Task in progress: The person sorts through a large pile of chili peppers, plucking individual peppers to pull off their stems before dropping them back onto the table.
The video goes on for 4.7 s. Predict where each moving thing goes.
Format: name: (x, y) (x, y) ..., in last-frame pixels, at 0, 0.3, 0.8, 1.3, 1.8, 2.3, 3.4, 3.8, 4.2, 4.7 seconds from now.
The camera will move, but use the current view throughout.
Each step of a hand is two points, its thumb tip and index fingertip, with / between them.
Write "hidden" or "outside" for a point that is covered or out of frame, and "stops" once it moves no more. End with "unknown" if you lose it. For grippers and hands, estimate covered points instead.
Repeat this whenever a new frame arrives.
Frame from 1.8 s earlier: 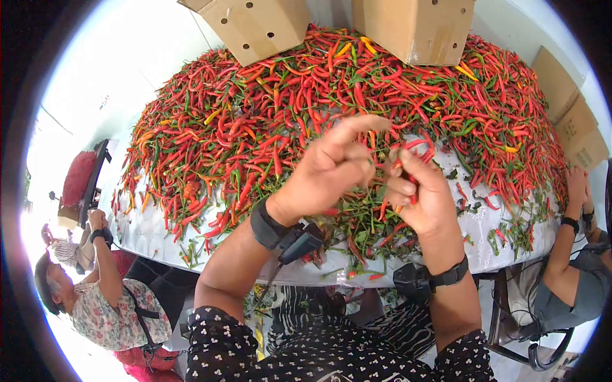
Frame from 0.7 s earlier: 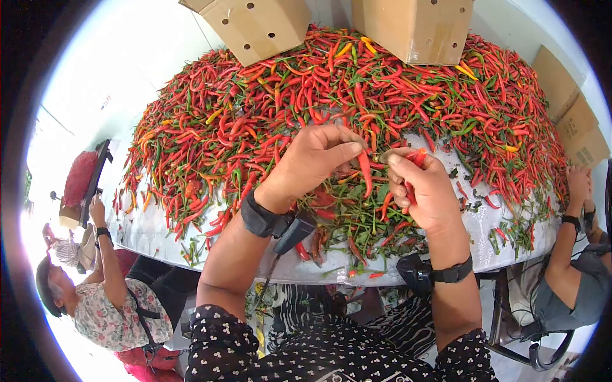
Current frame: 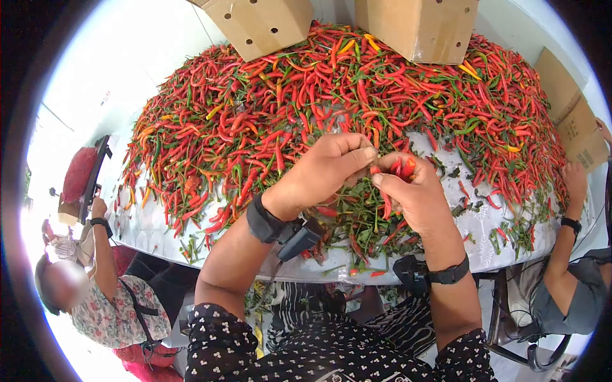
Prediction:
bunch of red chilies: (404, 169) (430, 171) (443, 176) (424, 166) (419, 162) (405, 171) (404, 175) (446, 163) (447, 165) (426, 158)
tapered red chili: (385, 199) (436, 164) (446, 173) hidden hidden hidden hidden hidden hidden hidden
slender red chili: hidden (373, 161) (376, 164) (392, 144) (384, 178) (379, 189) (390, 170) (451, 156) (450, 164) hidden
left hand: (372, 151)/(369, 170) (358, 145)/(347, 161) (357, 171)/(359, 160) (374, 163)/(375, 151) (382, 159)/(377, 152) (378, 151)/(375, 158) (375, 141)/(372, 158) (357, 134)/(344, 139) (362, 157)/(367, 149) (375, 139)/(377, 141)
right hand: (375, 176)/(372, 174) (441, 140)/(435, 140) (443, 136)/(442, 141) (405, 149)/(404, 146) (393, 157)/(388, 159) (382, 171)/(386, 163) (379, 173)/(380, 164) (456, 136)/(446, 136) (453, 134)/(445, 137) (406, 148)/(404, 140)

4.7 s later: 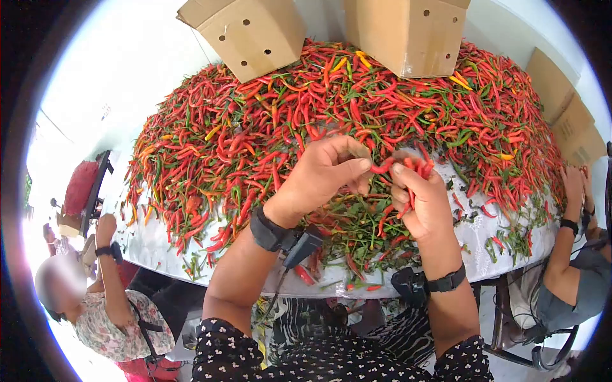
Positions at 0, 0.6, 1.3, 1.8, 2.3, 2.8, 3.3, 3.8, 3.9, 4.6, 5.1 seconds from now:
bunch of red chilies: (416, 176) (407, 187) (423, 184) (414, 179) (433, 176) (424, 177) (402, 183) (413, 182) (408, 188) (430, 184) (413, 191)
small curved red chili: (382, 167) (392, 165) (427, 183) hidden hidden hidden hidden hidden hidden hidden hidden
small red chili: hidden hidden hidden hidden hidden hidden (364, 194) (377, 181) (374, 181) (427, 177) hidden
left hand: (365, 161)/(368, 163) (376, 167)/(372, 176) (346, 188)/(355, 179) (349, 155)/(347, 160) (347, 163)/(356, 157) (350, 147)/(362, 145) (368, 179)/(380, 169) (366, 189)/(365, 192) (364, 187)/(363, 190) (327, 155)/(329, 147) (329, 171)/(331, 162)
right hand: (396, 167)/(394, 159) (382, 184)/(385, 178) (423, 156)/(419, 159) (398, 170)/(397, 165) (417, 164)/(413, 158) (406, 167)/(399, 164) (378, 180)/(374, 175) (389, 178)/(391, 174) (386, 181)/(389, 174) (438, 151)/(431, 162) (413, 161)/(409, 166)

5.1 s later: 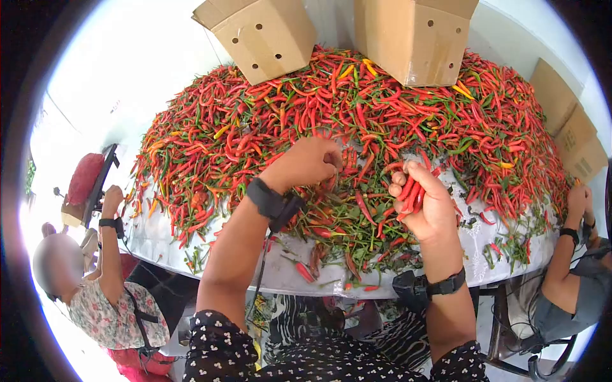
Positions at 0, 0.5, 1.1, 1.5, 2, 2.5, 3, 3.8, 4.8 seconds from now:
bunch of red chilies: (412, 193) (408, 193) (408, 194) (412, 194) (401, 193) (399, 189) (396, 188) outside hidden
small red chili: hidden hidden hidden (356, 170) (370, 167) (373, 188) (372, 191) hidden hidden
left hand: (332, 173)/(335, 165) (334, 166)/(326, 162) (345, 164)/(335, 158) (346, 180)/(343, 170) (365, 178)/(371, 164) (365, 189)/(372, 176) (366, 191)/(365, 191) (353, 168)/(349, 174) (343, 228)/(353, 212)
right hand: (412, 164)/(408, 169) (403, 167)/(405, 168) (403, 167)/(403, 168) (408, 167)/(407, 169) (389, 176)/(383, 173) (383, 175)/(380, 178) (377, 186)/(381, 179) unknown

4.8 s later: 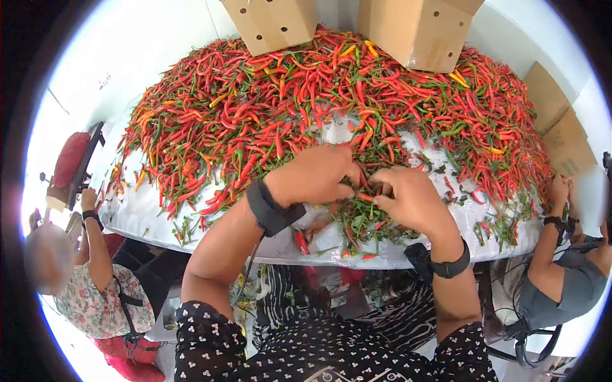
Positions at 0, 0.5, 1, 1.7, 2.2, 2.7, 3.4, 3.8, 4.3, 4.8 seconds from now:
orange-red chili: (365, 198) (363, 155) (369, 150) (374, 148) (363, 157) (367, 166) (368, 179) (375, 188) (378, 185) (399, 147)
left hand: (343, 194)/(353, 179) (343, 152)/(342, 150) (354, 148)/(352, 148) (359, 155)/(356, 155) (345, 128)/(348, 138) (358, 141)/(358, 145) (361, 143)/(364, 158) (365, 158)/(358, 151) (364, 150)/(358, 147) (355, 154)/(352, 147)
right hand: (381, 199)/(377, 184) (382, 177)/(380, 167) (384, 144)/(378, 144) (386, 140)/(385, 147) (369, 158)/(364, 161) (364, 166)/(362, 163) (366, 170)/(359, 166) (368, 166)/(362, 164) (373, 156)/(365, 159) (412, 132)/(404, 130)

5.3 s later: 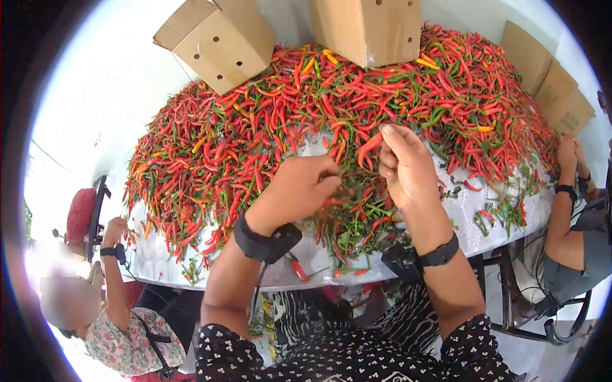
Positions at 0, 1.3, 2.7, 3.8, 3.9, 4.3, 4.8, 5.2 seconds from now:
orange-red chili: (368, 148) (342, 195) hidden hidden hidden hidden hidden hidden
dark red chili: hidden (329, 201) (437, 139) (456, 173) (455, 171) (428, 178) (395, 185) (395, 189)
long red chili: hidden hidden hidden (400, 173) (402, 169) (379, 140) (369, 149) (381, 164)
heap of green stems and leaves: (354, 218) (354, 218) (354, 218) (340, 161) (300, 170) stops
left hand: (336, 185)/(332, 177) (310, 152)/(318, 157) (230, 33)/(232, 30) (389, 178)/(389, 169) (388, 176)/(386, 168) (357, 146)/(369, 162) (340, 157)/(349, 177) (292, 260)/(300, 244)
right hand: (388, 129)/(385, 131) (342, 171)/(334, 167) (443, 118)/(435, 125) (457, 125)/(457, 135) (457, 123)/(456, 136) (423, 131)/(422, 140) (379, 132)/(378, 148) (382, 136)/(371, 142)

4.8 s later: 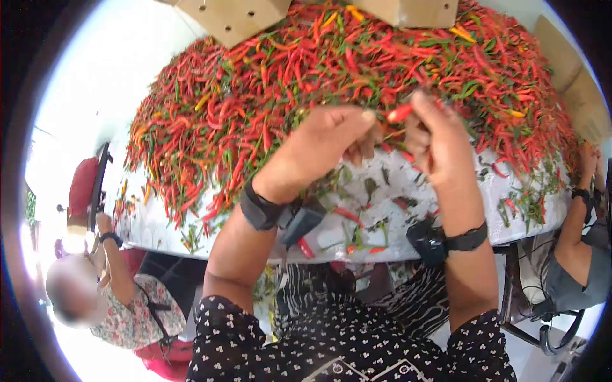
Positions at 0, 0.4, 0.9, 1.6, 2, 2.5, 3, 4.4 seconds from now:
dark red chili: (429, 159) (428, 162) (398, 208) (394, 207) (395, 216) (413, 190) (405, 200) (431, 185)
long red chili: (403, 112) (416, 132) (388, 191) (396, 155) (395, 168) (410, 167) (409, 179) (434, 168)
plump red chili: (305, 248) (305, 248) (317, 197) (362, 153) (364, 153) (404, 140) (399, 156) (448, 136)
thin brownish chili: hidden hidden (348, 218) (348, 218) (348, 218) (347, 217) (356, 155) hidden
left hand: (369, 118)/(377, 142) (303, 236)/(314, 218) (310, 195)/(319, 197) (348, 188)/(348, 173) (347, 184)/(350, 178) (333, 208)/(330, 197) (335, 180)/(334, 177) outside
right hand: (417, 95)/(414, 113) (420, 99)/(406, 105) (369, 155)/(366, 160) (363, 157)/(363, 152) (371, 157)/(366, 160) (415, 131)/(405, 142) (399, 131)/(390, 139) (422, 124)/(414, 132)

